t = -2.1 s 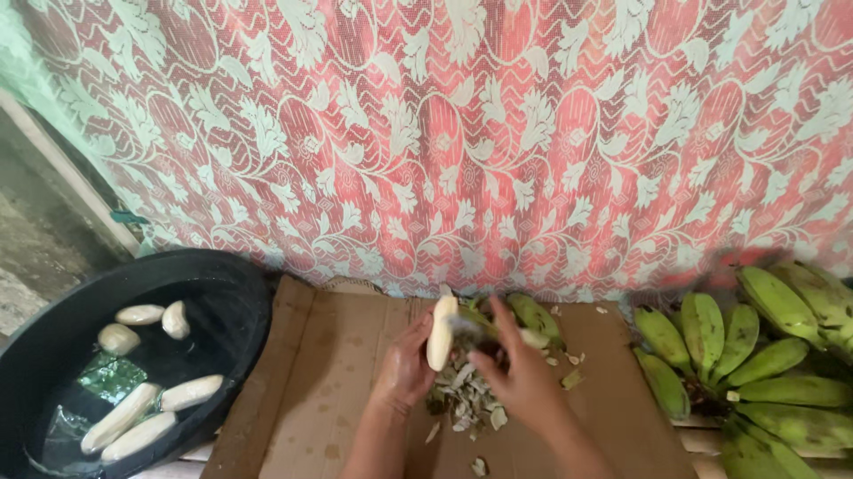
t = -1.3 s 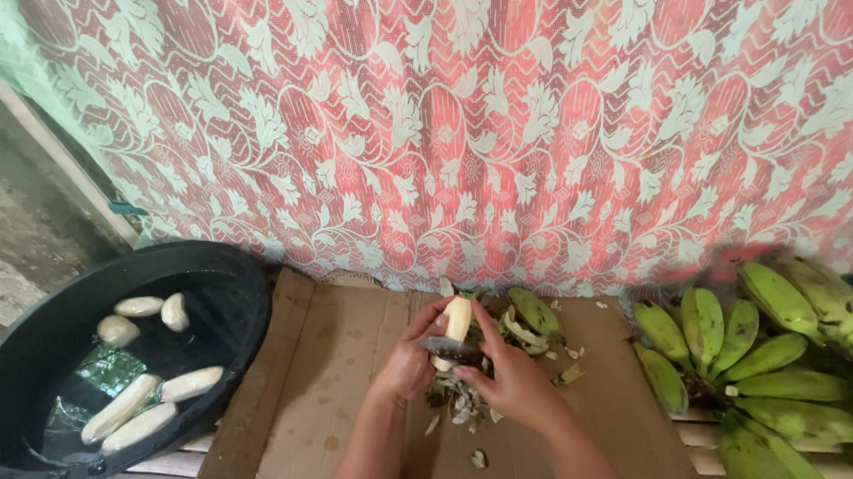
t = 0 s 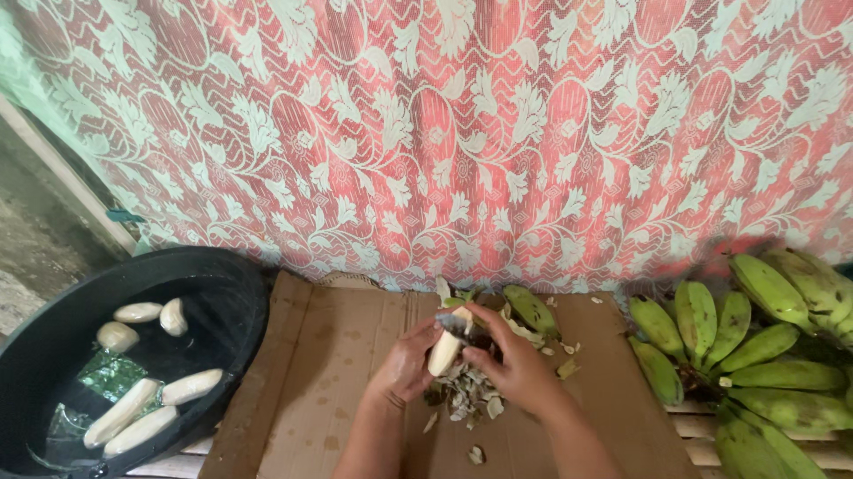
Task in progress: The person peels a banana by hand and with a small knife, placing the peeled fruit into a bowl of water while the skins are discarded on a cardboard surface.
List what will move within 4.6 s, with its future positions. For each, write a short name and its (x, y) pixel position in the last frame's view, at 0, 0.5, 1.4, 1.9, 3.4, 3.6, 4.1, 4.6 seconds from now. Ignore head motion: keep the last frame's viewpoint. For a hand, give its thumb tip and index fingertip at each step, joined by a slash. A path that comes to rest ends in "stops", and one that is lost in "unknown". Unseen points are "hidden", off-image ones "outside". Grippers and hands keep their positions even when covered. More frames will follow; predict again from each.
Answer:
small yellow-handled knife: (475, 337) (477, 339) (468, 349) (446, 362) (471, 329) (469, 338) (456, 344) (474, 336)
left hand: (438, 321)/(459, 312) (430, 313)/(443, 298) (435, 318)/(452, 302) (427, 316)/(447, 300) (433, 314)/(448, 317) (428, 314)/(449, 313) (433, 317)/(447, 309) (435, 314)/(457, 325)
right hand: (463, 356)/(471, 303) (475, 354)/(480, 305) (468, 358)/(490, 296) (442, 381)/(467, 306) (466, 345)/(466, 305) (460, 350)/(462, 307) (451, 359)/(480, 296) (469, 350)/(472, 306)

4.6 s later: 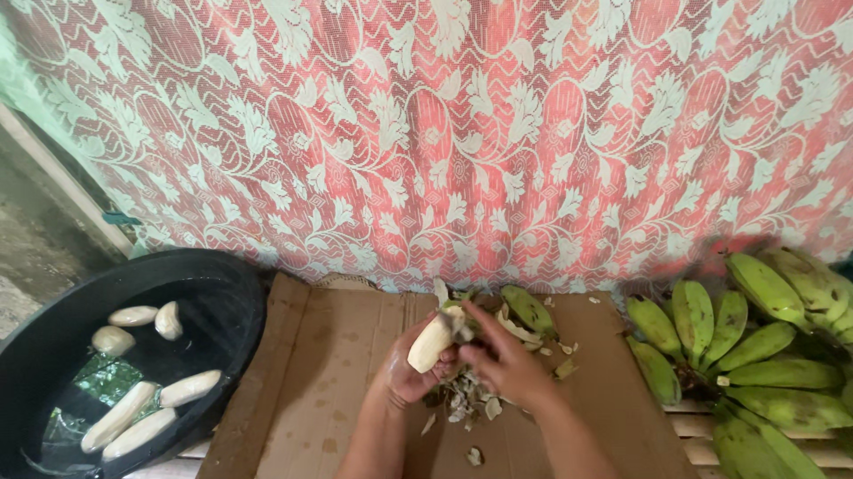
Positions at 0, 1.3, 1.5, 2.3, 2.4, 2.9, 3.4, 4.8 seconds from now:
peeled pale banana: (435, 341) (437, 347) (439, 350) (438, 346) (440, 348) (437, 351) (436, 344) (413, 311)
small yellow-handled knife: (471, 337) (480, 334) (479, 338) (485, 347) (483, 351) (484, 356) (489, 353) (470, 336)
left hand: (432, 314)/(454, 325) (438, 321)/(452, 320) (438, 319)/(450, 323) (433, 318)/(452, 322) (438, 322)/(451, 325) (432, 329)/(446, 328) (423, 314)/(449, 317) (384, 301)/(398, 283)
right hand: (466, 350)/(469, 306) (472, 345)/(472, 310) (463, 352)/(463, 308) (480, 344)/(471, 318) (474, 351)/(462, 320) (475, 345)/(463, 328) (476, 341)/(463, 326) (463, 340)/(463, 309)

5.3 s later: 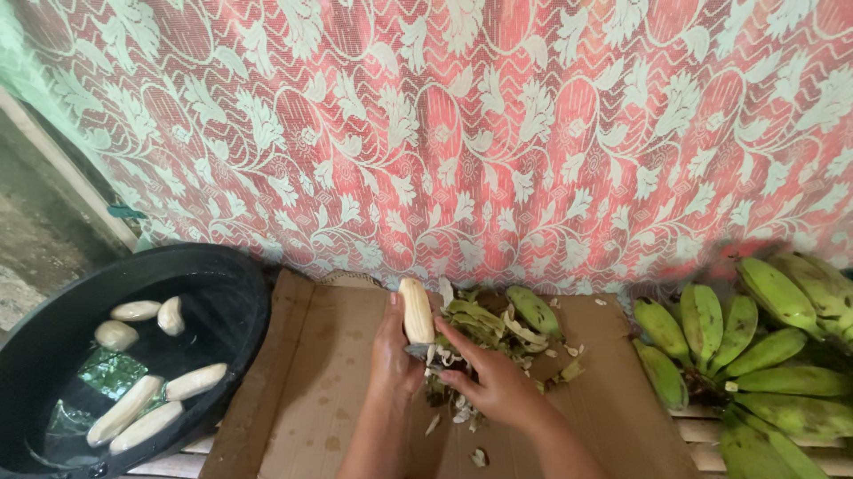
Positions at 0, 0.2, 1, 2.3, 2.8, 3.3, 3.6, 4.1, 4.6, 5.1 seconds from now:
peeled pale banana: (417, 314) (428, 318) (437, 327) (450, 337) (448, 341) (427, 330) (431, 332) (441, 339) (446, 352) (436, 337)
small yellow-handled knife: (446, 358) (460, 339) (474, 343) (491, 324) (484, 332) (476, 336) (449, 362) (460, 354) (476, 337) (462, 352)
left hand: (390, 298)/(413, 289) (405, 297)/(436, 293) (416, 303)/(441, 298) (435, 311)/(460, 315) (435, 311)/(454, 314) (411, 301)/(439, 307) (418, 307)/(445, 314) (432, 315)/(452, 320) (444, 322)/(460, 324) (424, 314)/(448, 317)
right hand: (441, 377)/(440, 317) (451, 362)/(454, 307) (468, 358)/(484, 297) (475, 336)/(488, 284) (472, 348)/(484, 297) (478, 353)/(484, 310) (445, 386)/(457, 313) (456, 368)/(474, 301) (469, 364)/(471, 317) (457, 361)/(469, 299)

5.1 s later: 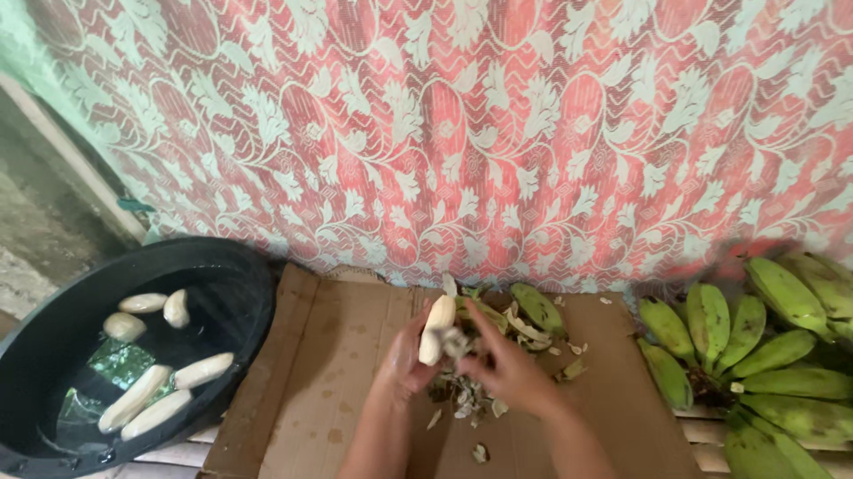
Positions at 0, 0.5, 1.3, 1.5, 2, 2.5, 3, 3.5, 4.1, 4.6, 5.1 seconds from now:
peeled pale banana: (437, 330) (439, 333) (434, 325) (438, 330) (445, 335) (443, 337) (436, 332) (436, 332) (445, 352) (436, 337) (439, 336)
small yellow-handled knife: (462, 346) (460, 350) (446, 359) (463, 346) (465, 353) (499, 318) (464, 344) (454, 363) (488, 342) (490, 335) (474, 335)
left hand: (425, 307)/(450, 311) (429, 308)/(451, 309) (417, 299)/(444, 307) (426, 302)/(452, 307) (433, 305)/(460, 310) (432, 304)/(458, 312) (424, 304)/(451, 304) (426, 306)/(449, 303) (446, 320)/(463, 317) (425, 304)/(452, 313) (433, 302)/(456, 311)
right hand: (458, 355)/(469, 292) (457, 356)/(482, 288) (442, 383)/(457, 313) (455, 354)/(479, 285) (449, 375)/(465, 302) (488, 326)/(519, 274) (463, 355)/(477, 295) (449, 379)/(458, 305) (483, 344)/(474, 310) (489, 336)/(478, 312) (466, 344)/(488, 287)

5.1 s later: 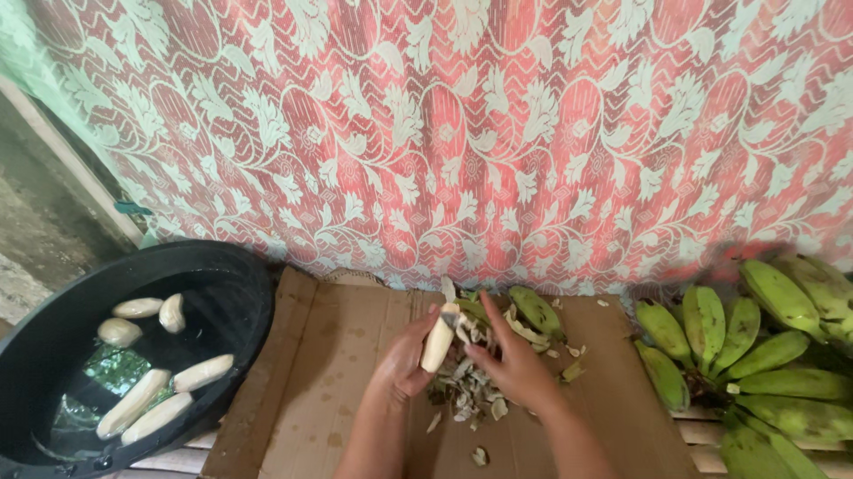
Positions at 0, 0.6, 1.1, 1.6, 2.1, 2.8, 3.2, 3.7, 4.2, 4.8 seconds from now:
peeled pale banana: (440, 338) (445, 344) (427, 321) (422, 317) (426, 322) (393, 302) (321, 319) (210, 346) stops
small yellow-handled knife: (475, 337) (489, 333) (444, 358) (454, 341) (457, 348) (493, 324) (494, 329) (595, 286) (458, 349) (453, 342)
single green banana: (536, 311) (536, 311) (536, 311) (536, 311) (536, 311) (536, 311) (536, 311) (533, 318) (432, 309) (428, 332)
left hand: (434, 304)/(457, 313) (441, 312)/(460, 323) (415, 299)/(429, 298) (406, 297)/(420, 295) (412, 302)/(430, 301) (382, 283)/(378, 276) (278, 258)/(263, 237) (516, 307)/(540, 297) (428, 332)/(423, 300) (426, 355)/(422, 318)
right hand: (466, 346)/(488, 289) (481, 345)/(476, 314) (439, 375)/(441, 311) (449, 356)/(447, 311) (460, 358)/(454, 313) (491, 342)/(492, 305) (485, 349)/(499, 312) (585, 293)/(580, 295) (457, 370)/(468, 321) (447, 356)/(456, 318)

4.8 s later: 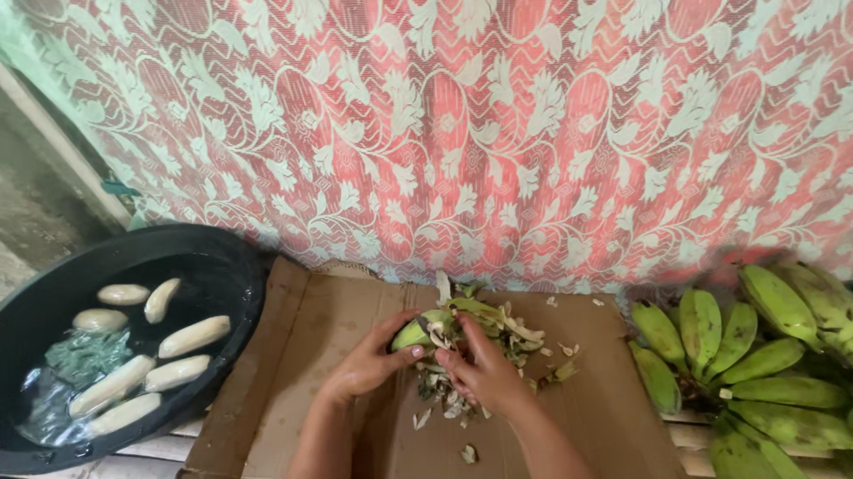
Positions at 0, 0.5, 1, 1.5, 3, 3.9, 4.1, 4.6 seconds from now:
small yellow-handled knife: (446, 342) (455, 342) (471, 348) (482, 342) (451, 324) (470, 344) (489, 334) (443, 349)
single green banana: (421, 333) (418, 351) (427, 355) (439, 349) (425, 312) stops
left hand: (418, 354)/(416, 316) (420, 367)/(420, 328) (426, 382)/(436, 333) (433, 375)/(442, 329) (423, 316)/(446, 316) (415, 308)/(433, 306) (416, 317)/(428, 301) (409, 306)/(428, 299)
right hand: (440, 356)/(450, 317) (442, 353)/(448, 334) (475, 342)/(461, 339) (483, 322)/(471, 338) (447, 334)/(459, 301) (459, 342)/(457, 337) (489, 323)/(488, 307) (435, 362)/(440, 313)

